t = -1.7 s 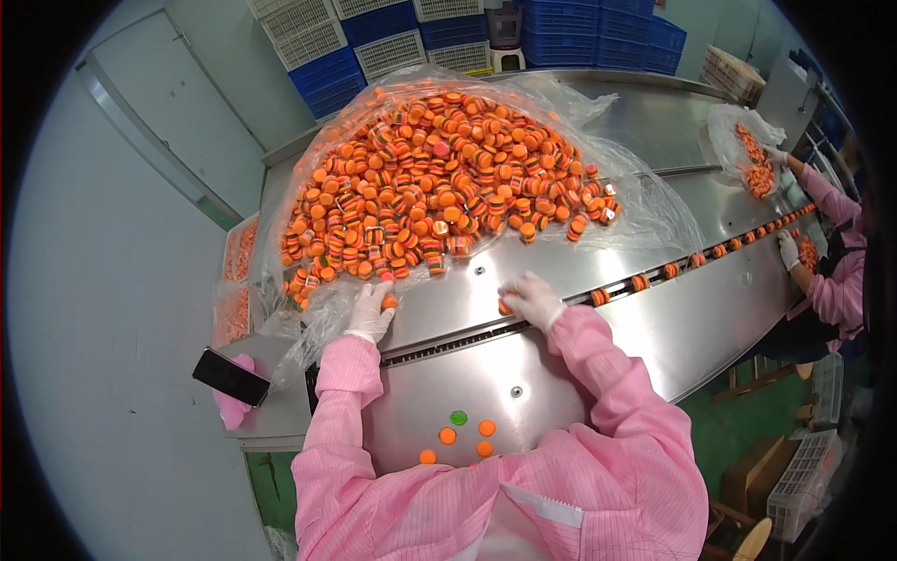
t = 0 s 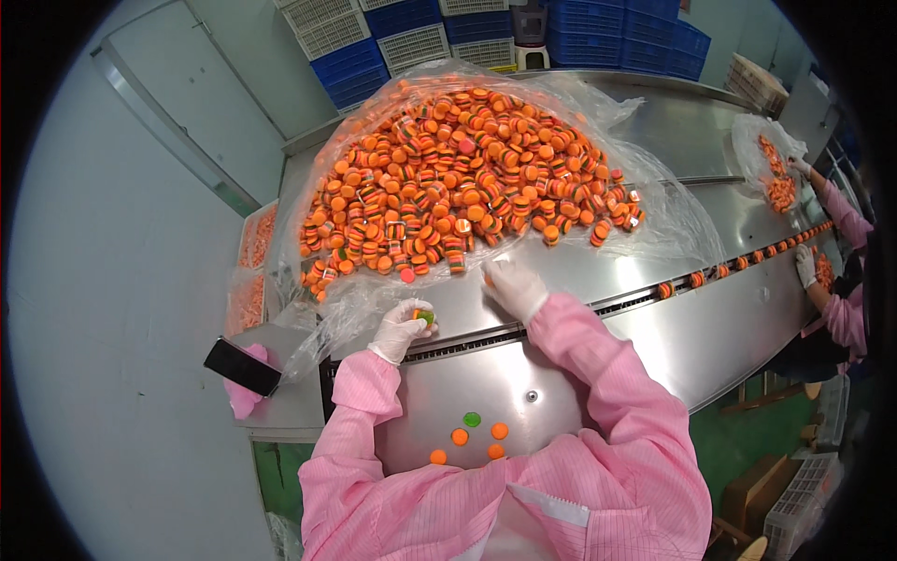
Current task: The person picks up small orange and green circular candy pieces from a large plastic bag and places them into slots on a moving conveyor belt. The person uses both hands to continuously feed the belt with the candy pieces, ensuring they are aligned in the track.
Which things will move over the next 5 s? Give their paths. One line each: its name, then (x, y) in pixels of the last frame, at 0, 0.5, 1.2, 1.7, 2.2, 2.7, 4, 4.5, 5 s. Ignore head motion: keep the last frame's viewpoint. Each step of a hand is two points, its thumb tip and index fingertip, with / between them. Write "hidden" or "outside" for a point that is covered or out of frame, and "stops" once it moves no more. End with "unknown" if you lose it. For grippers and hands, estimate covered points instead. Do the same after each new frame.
burger-shaped gummy candy: (422, 317) hidden hidden (440, 318) (417, 331) (397, 337) (423, 347) (431, 353) (438, 345)
burger-shaped gummy candy: (488, 278) (557, 318) (677, 295) (751, 277) stops
pink gummy disc: (408, 275) (408, 275) (408, 275) (408, 275) (408, 275) (409, 275) (441, 347) (450, 344) (459, 341)
left hand: (426, 320)/(428, 308) (416, 325)/(422, 319) (418, 302)/(423, 292) (442, 324)/(442, 311) (431, 334)/(429, 323) (421, 337)/(420, 323) (443, 346)/(453, 323) (453, 353)/(460, 327) (459, 351)/(454, 317)
right hand: (491, 284)/(490, 272) (550, 340)/(548, 318) (538, 248)/(535, 241) (570, 335)/(562, 315) (428, 283)/(419, 274) (428, 277)/(425, 269) (455, 347)/(452, 335) (455, 354)/(454, 340) (466, 342)/(472, 329)

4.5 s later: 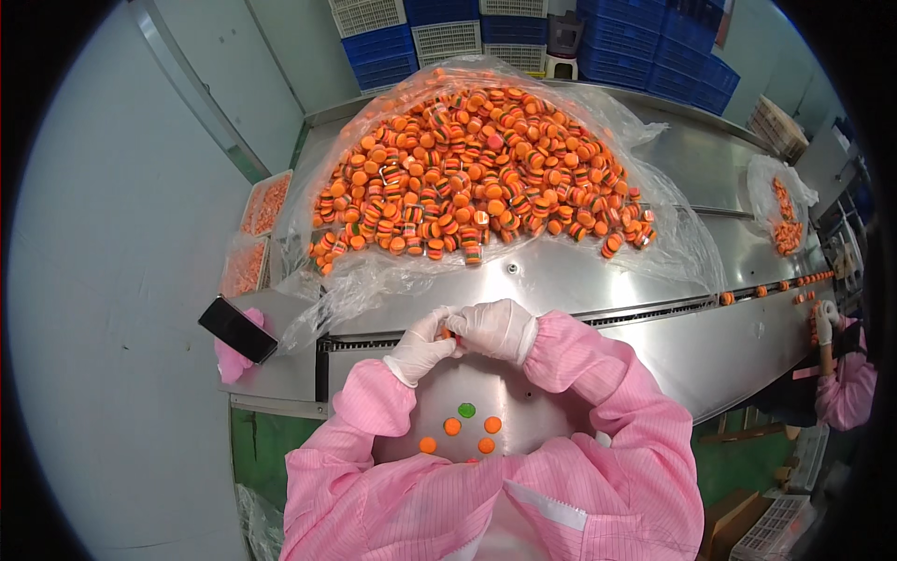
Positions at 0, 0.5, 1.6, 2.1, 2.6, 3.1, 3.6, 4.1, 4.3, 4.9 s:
burger-shaped gummy candy: (446, 334) (454, 327) (419, 327) (469, 320) stops
burger-shaped gummy candy: (472, 254) (472, 254) hidden (555, 324) (654, 317) (766, 305) stops
left hand: (457, 342)/(466, 317) (463, 340)/(462, 306) (412, 330)/(421, 318) (422, 311)/(417, 297) (476, 198)/(457, 164) (474, 198)/(459, 169) (474, 212)/(460, 188) (472, 237)/(454, 213) (465, 229)/(454, 192) (470, 320)/(476, 303)
right hand: (458, 342)/(459, 328) (472, 332)/(480, 319) (494, 276)/(492, 267) (563, 317)/(573, 313) (499, 169)/(508, 146) (486, 179)/(497, 162) (488, 196)/(497, 184) (483, 214)/(494, 196) (500, 200)/(504, 177) (521, 297)/(513, 288)

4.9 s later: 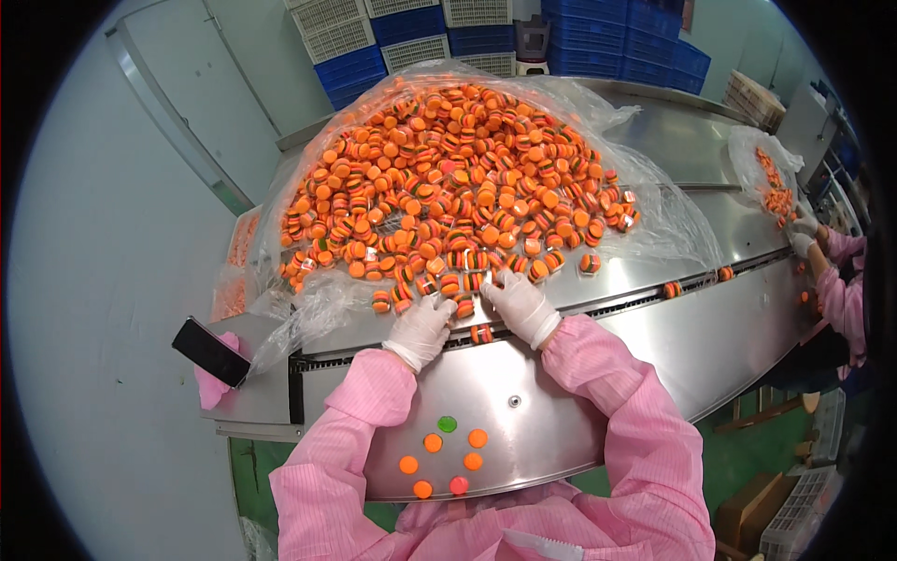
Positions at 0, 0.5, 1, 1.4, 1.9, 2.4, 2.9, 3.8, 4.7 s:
burger-shaped gummy candy: hidden (433, 315) (451, 342) (497, 332) stops
burger-shaped gummy candy: hidden (542, 293) (517, 326) (517, 326) hidden hidden hidden hidden hidden
burger-shaped gummy candy: hidden hidden hidden (617, 294) (598, 303) (551, 319) hidden hidden hidden
burger-shaped gummy candy: hidden hidden hidden hidden hidden hidden (475, 336) (577, 309) (654, 291)
left hand: (445, 328)/(451, 309) (425, 322)/(441, 312) (441, 322)/(436, 308) (457, 299)/(459, 291) (451, 342)/(461, 334) (468, 290)/(479, 279) (462, 345)/(466, 336) (456, 345)/(464, 332) (462, 335)/(469, 319)
right hand: (498, 298)/(489, 289) (548, 298)/(538, 284) (541, 318)/(544, 303) (610, 302)/(611, 293) (605, 298)/(597, 290) (545, 282)/(546, 267) (526, 285)/(524, 272) (573, 319)/(591, 305) (577, 264)/(576, 248)

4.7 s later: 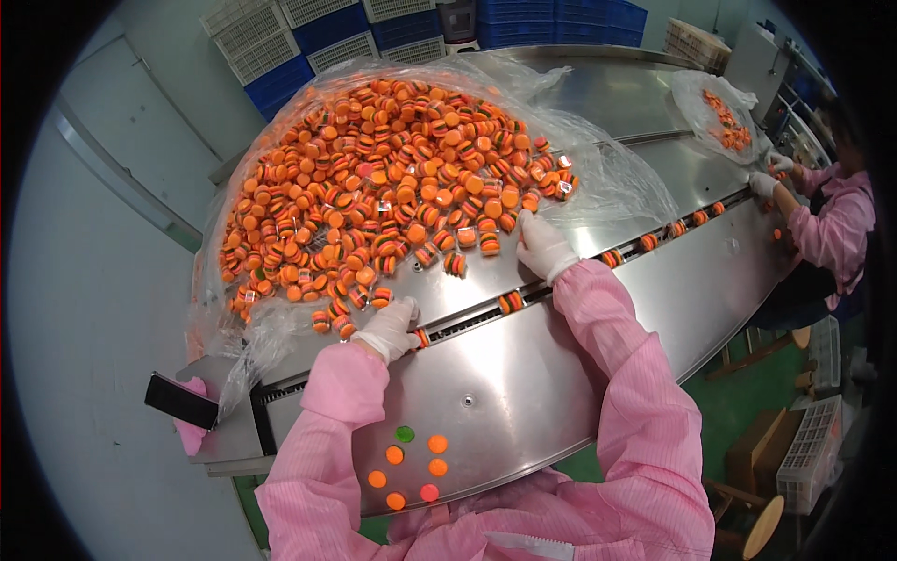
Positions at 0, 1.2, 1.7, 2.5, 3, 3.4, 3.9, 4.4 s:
burger-shaped gummy candy: (419, 338) (671, 223) (671, 223) (671, 223) (671, 223) hidden hidden hidden
burger-shaped gummy candy: hidden (480, 288) (464, 322) (546, 288) (546, 288) (546, 288) (546, 288) hidden
burger-shaped gummy candy: hidden (418, 234) (430, 280) (444, 331) (483, 319) stops
burger-shaped gummy candy: hidden hidden hidden hidden (427, 335) (469, 320) (523, 299) (574, 278)
burger-shaped gummy candy: hidden hidden hidden hidden hidden (447, 318) (464, 323) (464, 323)
burger-shaped gummy candy: hidden hidden hidden hidden (385, 298) (391, 295) (409, 346) (463, 323)
left hand: (413, 339)/(416, 321) (433, 263)/(434, 253) (441, 288)/(435, 269) (441, 264)/(437, 243) (415, 333)/(413, 324) (390, 299)/(385, 286) (409, 353)/(408, 336) (384, 308)/(382, 291)
right hand: (522, 244)/(518, 226) (487, 288)/(486, 283) (480, 321)/(477, 308) (452, 337)/(458, 329) (443, 274)/(441, 266) (446, 323)/(442, 310) (481, 241)/(477, 228) (421, 348)/(419, 339)

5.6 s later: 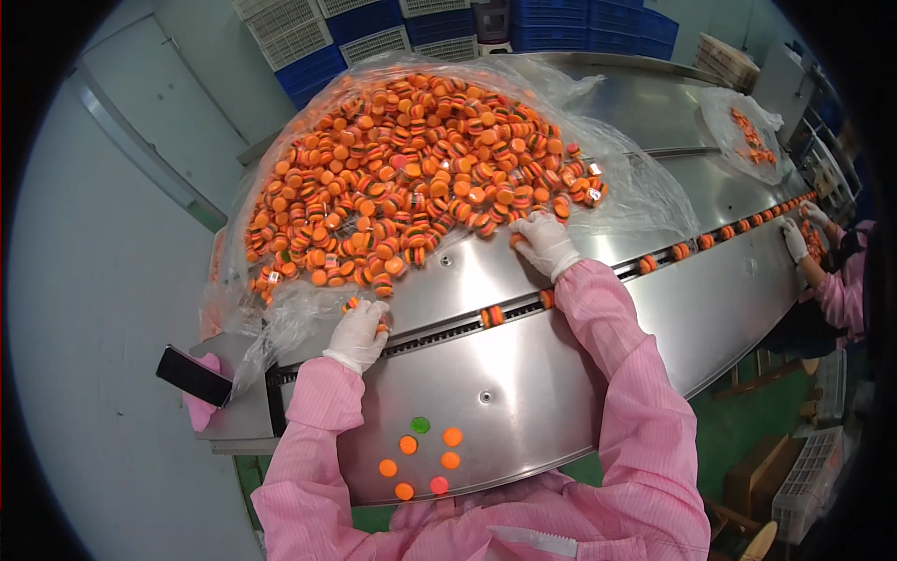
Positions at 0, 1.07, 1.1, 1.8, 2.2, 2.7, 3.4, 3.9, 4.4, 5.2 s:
burger-shaped gummy candy: (381, 327) (432, 336) (432, 336) (432, 336) hidden hidden hidden hidden hidden hidden
burger-shaped gummy candy: (517, 240) (510, 295) (514, 306) (569, 293) (569, 293) (569, 293) hidden hidden hidden hidden
burger-shaped gummy candy: hidden (387, 291) (390, 292) (404, 343) (404, 343) (404, 343) (404, 343) (404, 343) hidden hidden
burger-shaped gummy candy: hidden hidden hidden hidden (372, 321) (408, 342) (511, 312) (511, 312) hidden hidden
burger-shaped gummy candy: hidden hidden hidden hidden hidden hidden hidden (390, 274) (394, 304) (469, 323)
left hand: (382, 335)/(382, 311) (393, 297)/(385, 285) (391, 296)/(384, 283) (379, 324)/(383, 309) (364, 327)/(368, 311) (398, 353)/(402, 340) (406, 279)/(410, 262) (388, 279)/(389, 264) (398, 307)/(392, 293) (413, 303)/(413, 290)
right hand: (517, 240)/(517, 231) (520, 292)/(520, 289) (518, 309)/(519, 306) (536, 250)/(549, 235) (487, 292)/(508, 277) (512, 244)/(514, 232) (614, 280)/(627, 266) (626, 230)/(623, 219) (562, 230)/(566, 225) (435, 267)/(431, 262)

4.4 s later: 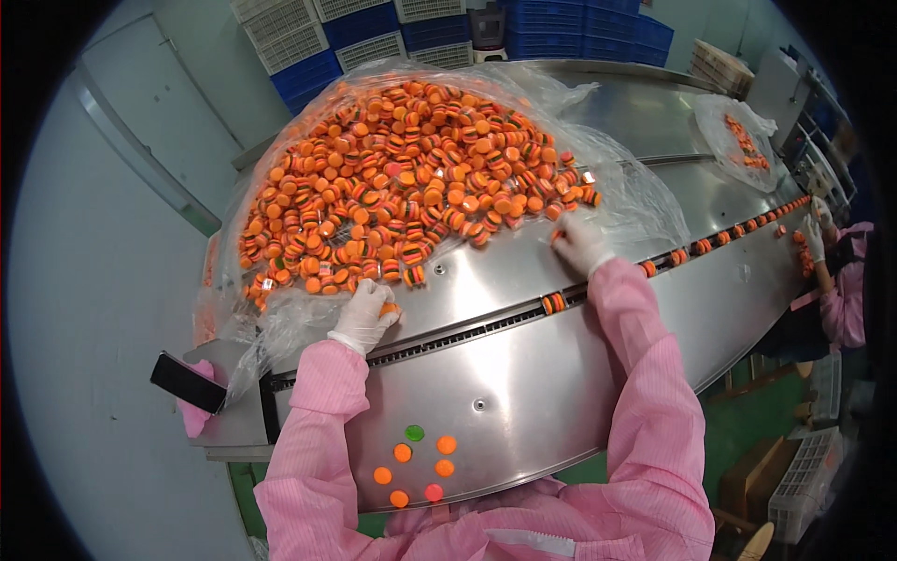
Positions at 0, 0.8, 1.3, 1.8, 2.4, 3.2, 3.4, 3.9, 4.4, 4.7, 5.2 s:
burger-shaped gummy candy: (390, 310) (464, 331) hidden hidden hidden hidden hidden hidden hidden hidden hidden
burger-shaped gummy candy: hidden (418, 255) (520, 291) (533, 312) hidden hidden hidden hidden hidden hidden hidden
burger-shaped gummy candy: hidden hidden (423, 299) (654, 267) (654, 267) (654, 267) (654, 267) (654, 267) hidden hidden hidden
burger-shaped gummy candy: hidden (395, 268) (395, 268) (419, 290) (459, 326) (566, 300) (566, 300) hidden hidden hidden hidden
burger-shaped gummy candy: hidden hidden hidden hidden hidden (469, 231) (472, 288) (486, 306) (500, 325) stops
burger-shaped gummy candy: hidden hidden hidden hidden hidden hidden (548, 269) (567, 300) hidden hidden hidden
burger-shaped gummy candy: hidden hidden hidden hidden hidden hidden hidden hidden hidden (615, 280) (635, 277)
left hand: (393, 313)/(388, 299) (408, 309)/(408, 297) (424, 306)/(421, 294) (440, 290)/(438, 281) (456, 360)/(474, 337) (483, 268)/(483, 255) (478, 294)/(473, 280) (510, 338)/(496, 320) (501, 239)/(498, 222) (497, 229)/(499, 214) (501, 273)/(508, 262)
right hand: (558, 238)/(562, 233) (430, 274)/(427, 269) (544, 295)/(534, 268) (544, 319)/(539, 317) (510, 230)/(517, 207) (541, 253)/(542, 245) (546, 273)/(551, 262) (567, 233)/(569, 219) (559, 241)/(558, 233) (604, 286)/(610, 281) (638, 277)/(629, 270)

